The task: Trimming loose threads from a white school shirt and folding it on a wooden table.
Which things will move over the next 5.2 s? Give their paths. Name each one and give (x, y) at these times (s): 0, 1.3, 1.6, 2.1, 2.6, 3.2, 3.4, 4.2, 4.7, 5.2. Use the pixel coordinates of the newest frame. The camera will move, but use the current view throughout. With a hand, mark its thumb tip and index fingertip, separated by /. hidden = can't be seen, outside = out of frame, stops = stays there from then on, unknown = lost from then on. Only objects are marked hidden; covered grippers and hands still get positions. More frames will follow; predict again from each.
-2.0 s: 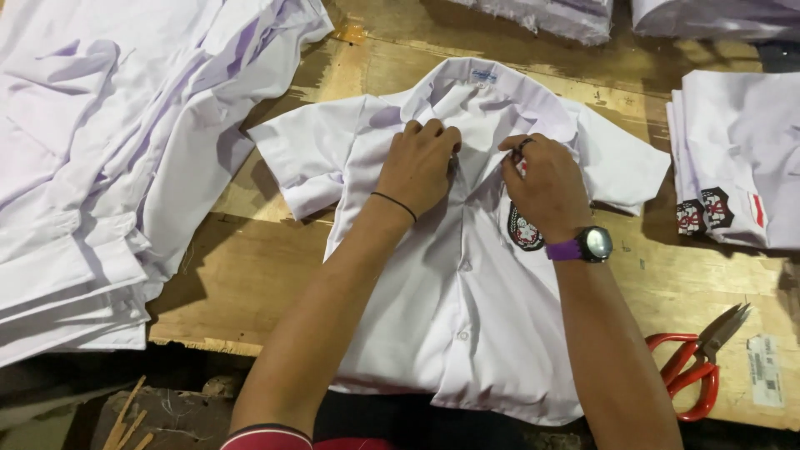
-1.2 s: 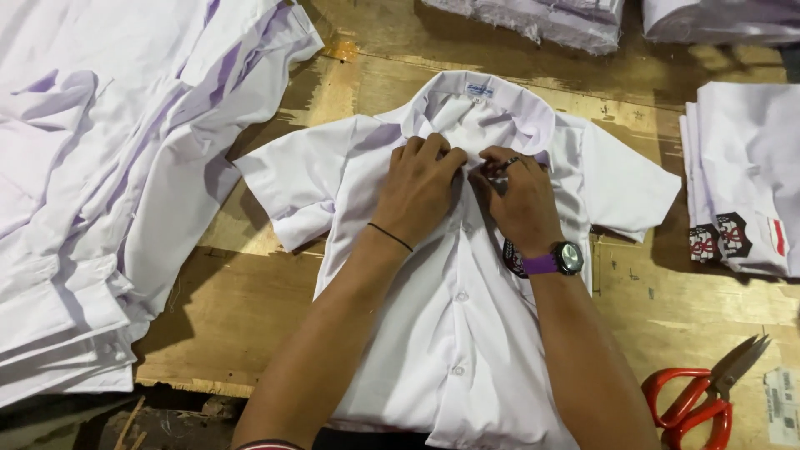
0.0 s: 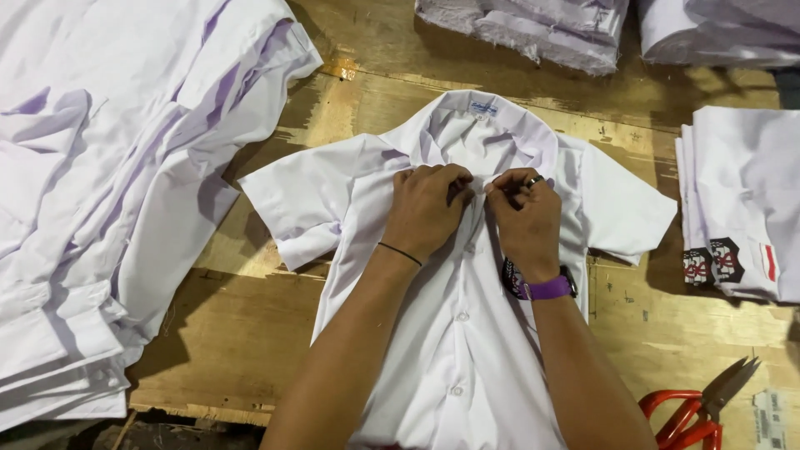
left hand: (460, 192)/(470, 180) (466, 191)/(472, 174) (466, 188)/(472, 180) (469, 185)/(469, 183) (470, 186)/(467, 186) (472, 194)/(461, 172) (472, 193)/(451, 165) (440, 182)/(449, 157) (450, 213)/(437, 150) outside
right hand: (495, 187)/(499, 184) (498, 182)/(511, 184) (492, 188)/(499, 182) (478, 191)/(493, 178) (475, 193)/(491, 182) (479, 198)/(493, 187) (483, 198)/(494, 187) (503, 194)/(503, 182) (481, 186)/(502, 160) (451, 200)/(498, 163)

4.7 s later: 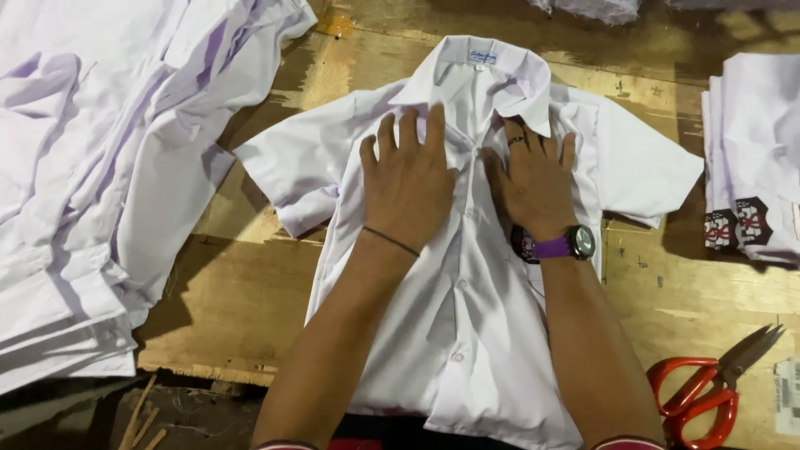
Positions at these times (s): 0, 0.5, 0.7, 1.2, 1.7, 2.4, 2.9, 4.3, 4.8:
white short-sleeved school shirt with badge: (465, 238) (458, 252) (457, 257) (462, 254) (467, 251) (467, 306) (475, 324) (480, 278) (467, 267)
left hand: (450, 175)/(435, 107) (444, 429)/(443, 421) (453, 410)/(455, 441) (449, 434)/(453, 443) (457, 442)/outside (287, 234)/(263, 267) (247, 212)/(247, 225) (323, 135)/(306, 146) (223, 179)/(219, 157)
right hand: (483, 146)/(507, 119) (450, 160)/(501, 121) (452, 157)/(508, 118) (482, 139)/(509, 116) (476, 134)/(507, 118) outside/(449, 382) outside/(456, 392) (404, 280)/(396, 238) (353, 266)/(364, 198)

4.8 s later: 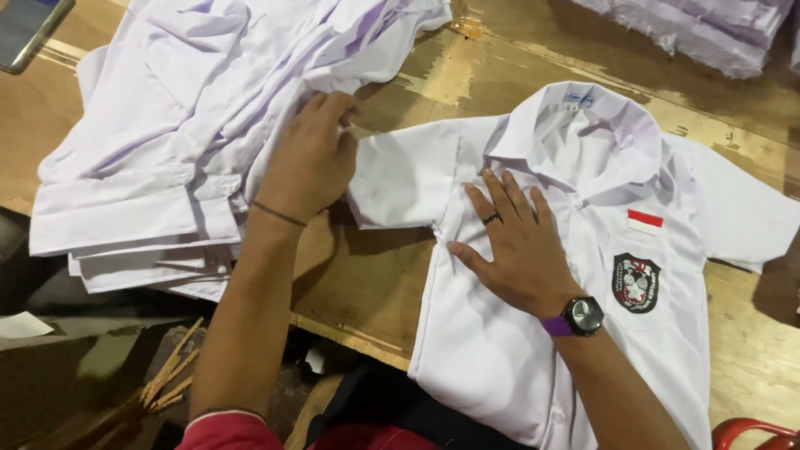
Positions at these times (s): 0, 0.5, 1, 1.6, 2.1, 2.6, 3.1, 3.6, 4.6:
large red-handled scissors: (758, 436) (758, 436) (758, 436) (758, 436) (758, 436) (758, 436) (788, 449) outside (514, 291)
left hand: (352, 138)/(356, 117) (361, 166)/(369, 134) (400, 174)/(349, 105) (366, 194)/(295, 112) (434, 234)/(429, 216) (431, 229)/(426, 231) (423, 233)/(418, 239) (419, 230)/(418, 228) (417, 223)/(421, 225)
right hand: (448, 246)/(468, 186) (451, 248)/(470, 192) (459, 248)/(474, 195) (454, 254)/(475, 191) (456, 256)/(471, 193) (797, 448)/outside (742, 438)/outside outside (521, 275)/(480, 302)

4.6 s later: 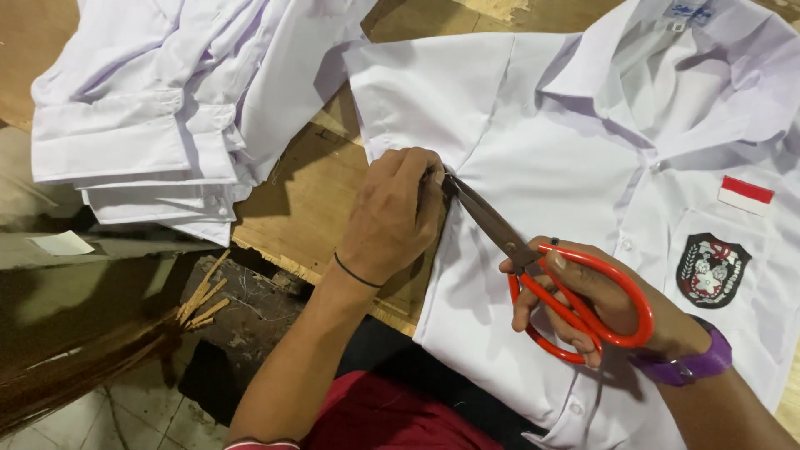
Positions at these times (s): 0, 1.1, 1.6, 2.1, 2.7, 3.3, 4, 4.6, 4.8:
white short-sleeved school shirt with badge: (612, 250) (615, 248) (616, 247) (616, 247) (549, 263) (544, 241) (552, 245) stops
large red-handled scissors: (540, 271) (531, 268) (767, 435) outside outside outside outside outside outside
left hand: (432, 176)/(436, 178) (429, 182)/(435, 183) (269, 311)/(280, 325) (379, 386)/(365, 322) (352, 340)/(350, 332) (648, 394)/(662, 372) (773, 409)/(778, 322) outside outside
right hand: (552, 251)/(499, 276) (538, 251)/(492, 266) outside/(741, 382) outside outside outside outside outside outside

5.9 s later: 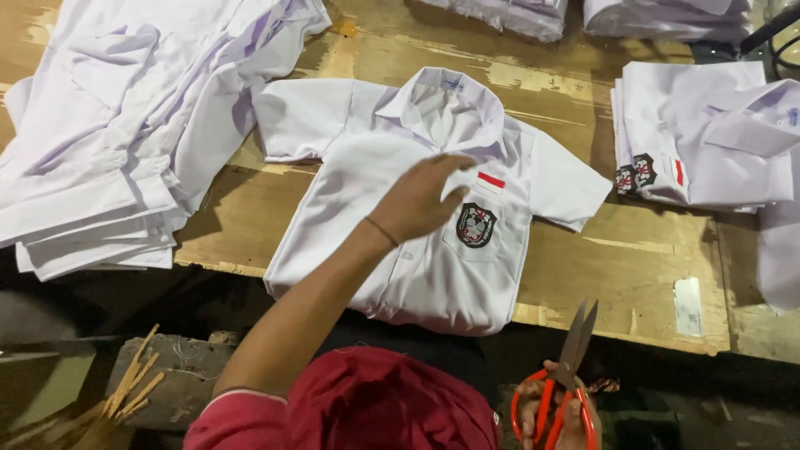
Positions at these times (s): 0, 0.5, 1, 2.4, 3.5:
large red-handled scissors: (562, 379) (515, 239) (490, 219) (490, 214) (593, 285)
left hand: (466, 195)/(476, 171) (467, 157)/(464, 159) (460, 152)/(461, 151) (467, 145)/(464, 151) (513, 188)/(509, 182)
right hand: (577, 399)/(548, 364) (534, 237)/(493, 237) (506, 208)/(469, 219) (507, 204)/(469, 211) (613, 281)/(572, 270)

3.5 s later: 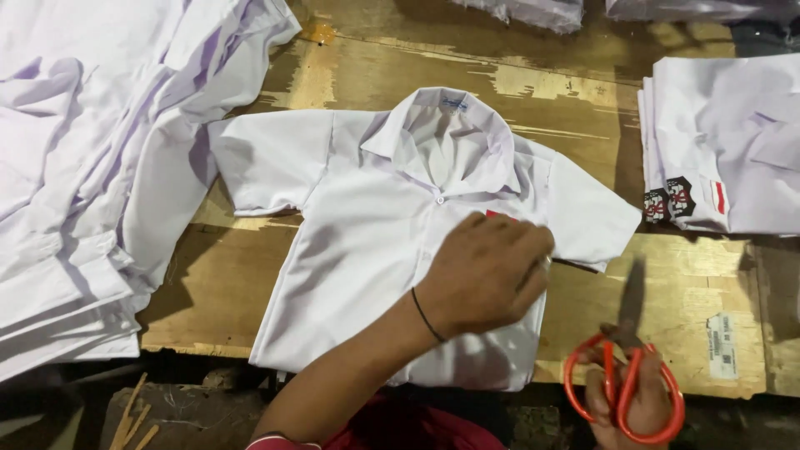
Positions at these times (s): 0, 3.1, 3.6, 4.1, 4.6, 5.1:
white short-sleeved school shirt with badge: (416, 247) (416, 247) (416, 247) (416, 251) (421, 265) (421, 263)
large red-handled scissors: (626, 350) hidden hidden (625, 350) (637, 325) (628, 328)
left hand: (541, 272)/(534, 260) (473, 447)/(485, 399) (385, 387)/(369, 378) (327, 356)/(318, 365) (335, 392)/(337, 395) unknown

